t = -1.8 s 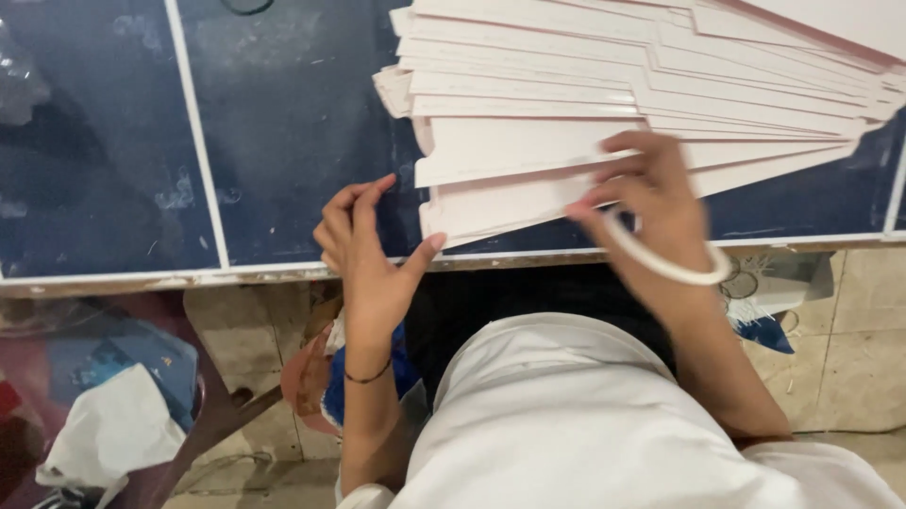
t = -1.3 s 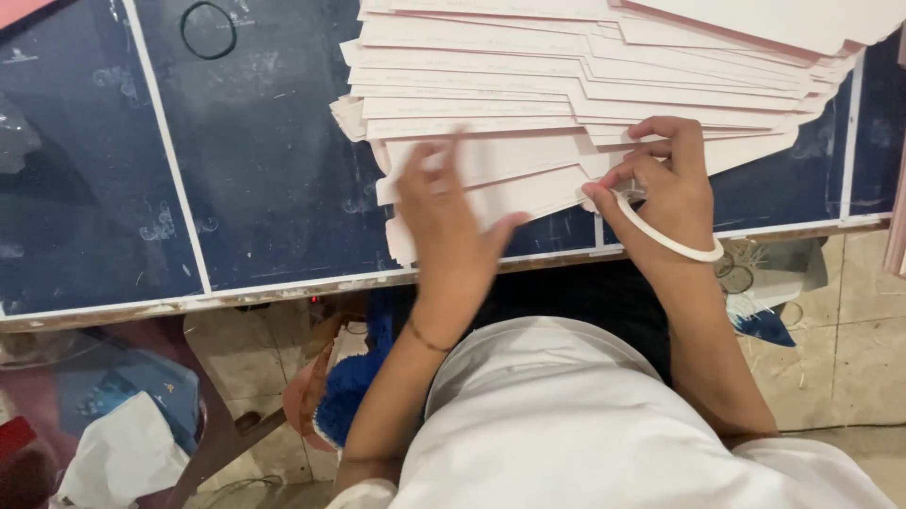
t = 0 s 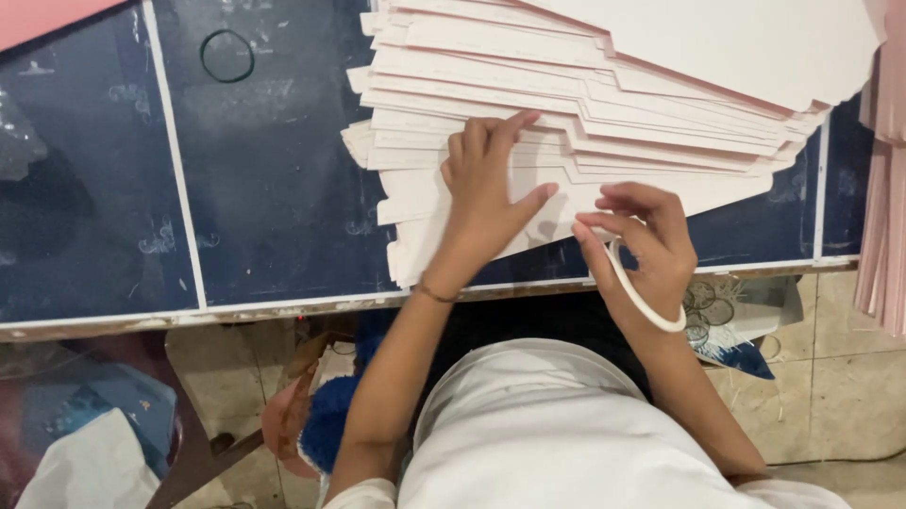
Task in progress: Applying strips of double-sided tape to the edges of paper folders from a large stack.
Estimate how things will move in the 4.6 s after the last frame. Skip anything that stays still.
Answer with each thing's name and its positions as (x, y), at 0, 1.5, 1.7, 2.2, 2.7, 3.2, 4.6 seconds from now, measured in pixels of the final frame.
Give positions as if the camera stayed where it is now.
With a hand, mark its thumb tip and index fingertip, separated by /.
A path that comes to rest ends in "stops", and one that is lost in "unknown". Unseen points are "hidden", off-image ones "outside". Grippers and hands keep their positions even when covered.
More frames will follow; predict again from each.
white double-sided tape roll: (646, 283) (655, 270) (693, 264) (656, 251) (648, 296) (497, 298) (672, 238)
fanned stack of pale pink paper folders: (595, 113) (597, 122) (610, 120) (592, 114) (589, 122) (565, 148) (621, 77)
left hand: (557, 192)/(534, 116) (566, 266)/(543, 175) (551, 185)/(555, 169) (549, 196)/(546, 123) (557, 192)/(547, 117) (399, 265)/(353, 208) (548, 161)/(561, 139)
right hand: (575, 221)/(581, 217) (580, 215)/(601, 215) (607, 181)/(630, 191) (585, 188)/(595, 172) (584, 225)/(591, 224) (415, 274)/(421, 271) (616, 172)/(644, 160)

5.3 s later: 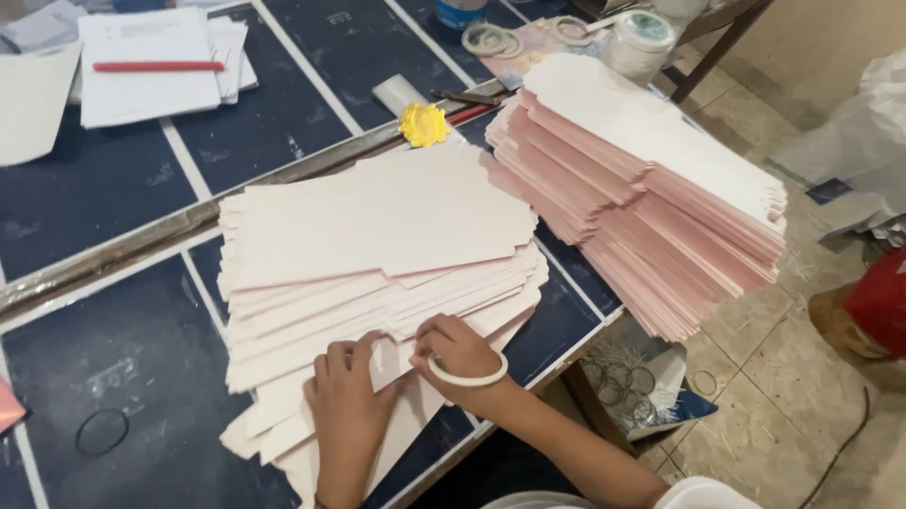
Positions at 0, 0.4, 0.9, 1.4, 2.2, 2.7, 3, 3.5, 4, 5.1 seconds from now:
white double-sided tape roll: (467, 369) (469, 361) (481, 407) (442, 461) (396, 507) (484, 390) (479, 403) (472, 390) (478, 403) (411, 507)
fanned stack of pale pink paper folders: (385, 290) (373, 303) (394, 317) (378, 353) (380, 360) (394, 346) (393, 339) (390, 329) (393, 331) (382, 358)
left hand: (403, 381)/(380, 336) (386, 379)/(350, 338) (407, 369)/(360, 337) outside outside (337, 487)/(306, 486) (446, 423)/(406, 379) (417, 396)/(372, 343) (418, 386)/(378, 351) outside/(259, 501)
right hand: (411, 355)/(418, 353) (417, 358)/(418, 353) (420, 385)/(427, 382) (375, 463)/(371, 458) outside (430, 393)/(441, 392) (417, 388)/(431, 384) (409, 374)/(418, 371) (416, 381)/(419, 380) outside/(329, 499)

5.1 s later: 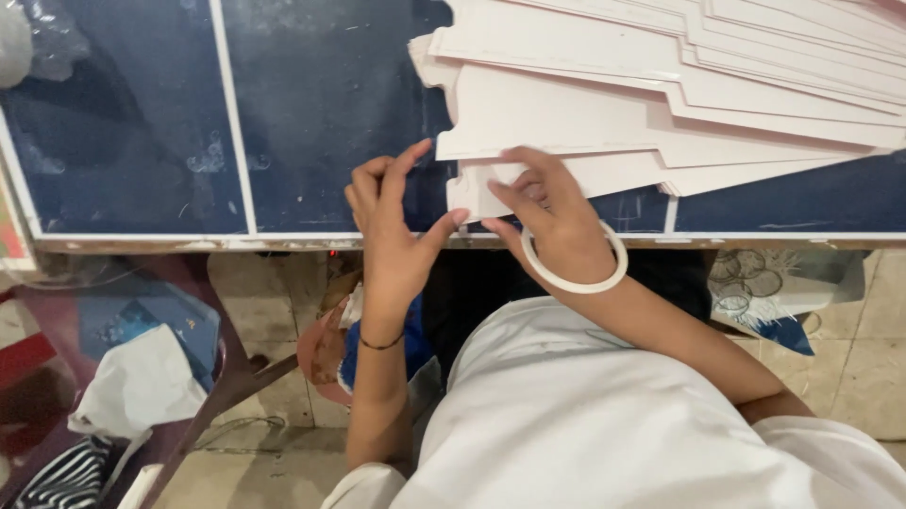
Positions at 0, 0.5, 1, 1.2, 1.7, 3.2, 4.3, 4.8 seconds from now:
white double-sided tape roll: (573, 260) (764, 209) (852, 217) (804, 206) (751, 220) (750, 216) (754, 199) (732, 232)
fanned stack of pale pink paper folders: (672, 71) (693, 68) (745, 56) (744, 49) (696, 52) (692, 67) (700, 50) (686, 48)
left hand: (470, 213)/(428, 145) (529, 193)/(467, 132) (658, 70)/(673, 91) (623, 32)/outside (638, 149)/(627, 32) (492, 212)/(436, 150) (636, 134)/(636, 44) (655, 139)/(636, 40)
right hand: (490, 211)/(495, 193) (678, 164)/(695, 170) (781, 115)/(787, 122) (724, 111)/(748, 127) (674, 148)/(686, 150) (667, 170)/(691, 177) (682, 131)/(694, 126) (680, 155)/(680, 154)

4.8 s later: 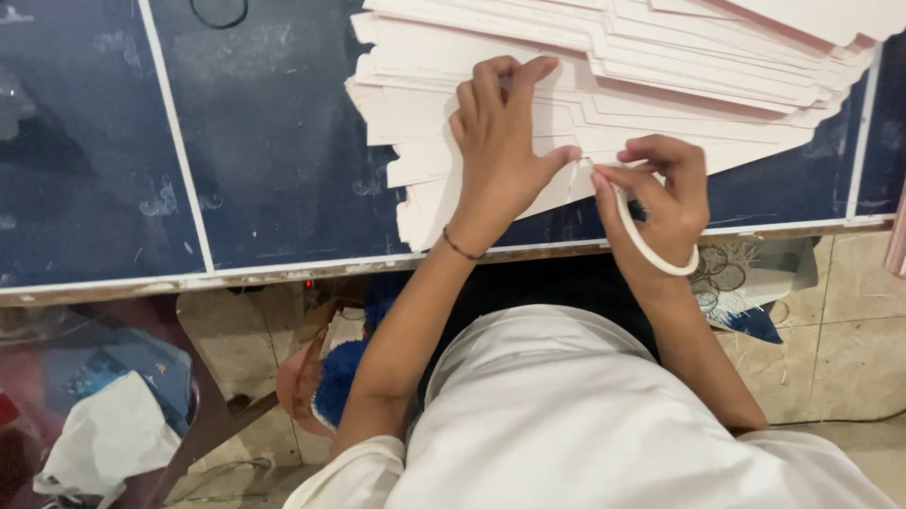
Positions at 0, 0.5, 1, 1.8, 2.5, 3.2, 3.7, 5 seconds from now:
white double-sided tape roll: (654, 233) (555, 262) (510, 263) (695, 224) (677, 200) (579, 258) (511, 263) (677, 209)
fanned stack of pale pink paper folders: (597, 71) (579, 92) (575, 95) (608, 76) (612, 67) (594, 86) (580, 93) (619, 67)
left hand: (585, 153)/(551, 66) (430, 153)/(407, 103) (424, 239)/(385, 190) (591, 232)/(577, 149) (574, 142)/(558, 79) (462, 152)/(444, 103) (424, 237)/(386, 191) (580, 147)/(575, 53)
right hand: (600, 167)/(600, 165) (480, 232)/(483, 229) (434, 238)/(439, 237) (615, 168)/(636, 172) (609, 134)/(621, 117) (499, 220)/(503, 218) (428, 236)/(436, 233) (605, 145)/(614, 146)

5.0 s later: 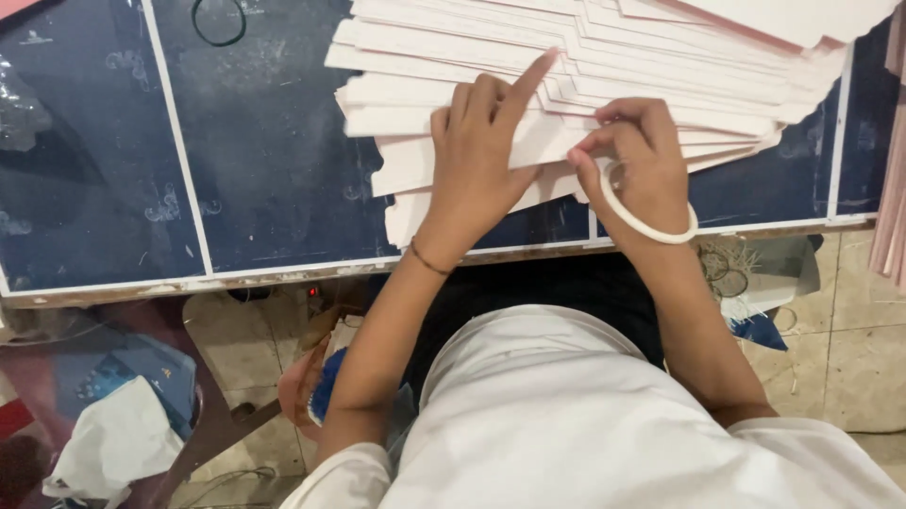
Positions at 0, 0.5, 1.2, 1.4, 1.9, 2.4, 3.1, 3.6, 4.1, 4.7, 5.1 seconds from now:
white double-sided tape roll: (648, 206) (633, 226) (484, 263) (490, 264) (656, 198) (678, 193) (644, 198) (577, 250) (484, 262) (651, 212) (685, 208)
fanned stack of pale pink paper folders: (589, 71) (576, 76) (546, 95) (549, 96) (569, 88) (586, 81) (583, 69) (569, 84) (552, 97) (576, 86) (589, 76)
left hand: (560, 149)/(548, 59) (557, 153)/(536, 63) (395, 228)/(348, 166) (408, 235)/(359, 177) (451, 217)/(388, 149) (537, 129)/(548, 124) (557, 149)/(521, 49) (473, 148)/(436, 72) (408, 237)/(357, 178) (490, 207)/(452, 146) (536, 115)/(552, 106)
right hand: (578, 145)/(588, 147) (568, 161)/(575, 166) (407, 236)/(415, 234) (411, 236)/(419, 233) (575, 179)/(592, 183) (600, 124)/(625, 139) (582, 148)/(589, 151) (504, 205)/(507, 202) (409, 235)/(422, 236) (578, 176)/(593, 182) (615, 119)/(630, 139)

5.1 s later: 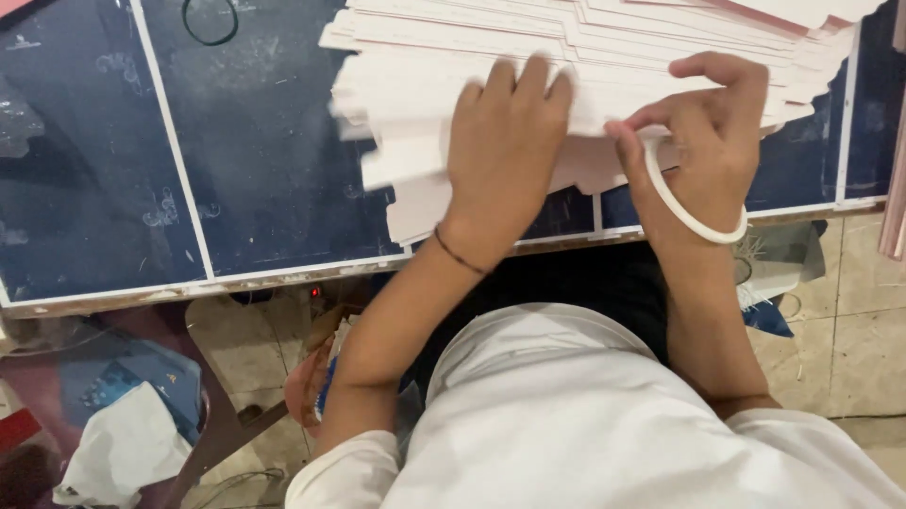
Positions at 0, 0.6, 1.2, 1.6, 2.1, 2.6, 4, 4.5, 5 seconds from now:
white double-sided tape roll: (692, 195) (653, 191) (607, 236) (478, 256) (628, 209) (680, 212) (526, 253) (506, 254) (648, 202)
fanned stack of pale pink paper folders: (589, 64) (579, 66) (568, 66) (552, 81) (557, 79) (582, 63) (561, 75) (558, 81) (572, 75)
left hand: (536, 105)/(552, 96) (553, 146)/(529, 49) (499, 134)/(456, 46) (398, 234)/(331, 169) (392, 223)/(344, 175) (579, 200)/(564, 115) (399, 159)/(362, 104) (407, 232)/(365, 176) (503, 192)/(454, 126)
right hand: (617, 107)/(633, 127) (580, 133)/(590, 126) (537, 181)/(538, 176) (402, 227)/(410, 228) (545, 182)/(563, 178) (596, 145)/(618, 147) (450, 225)/(452, 219) (421, 216)/(428, 191) (576, 164)/(590, 170)

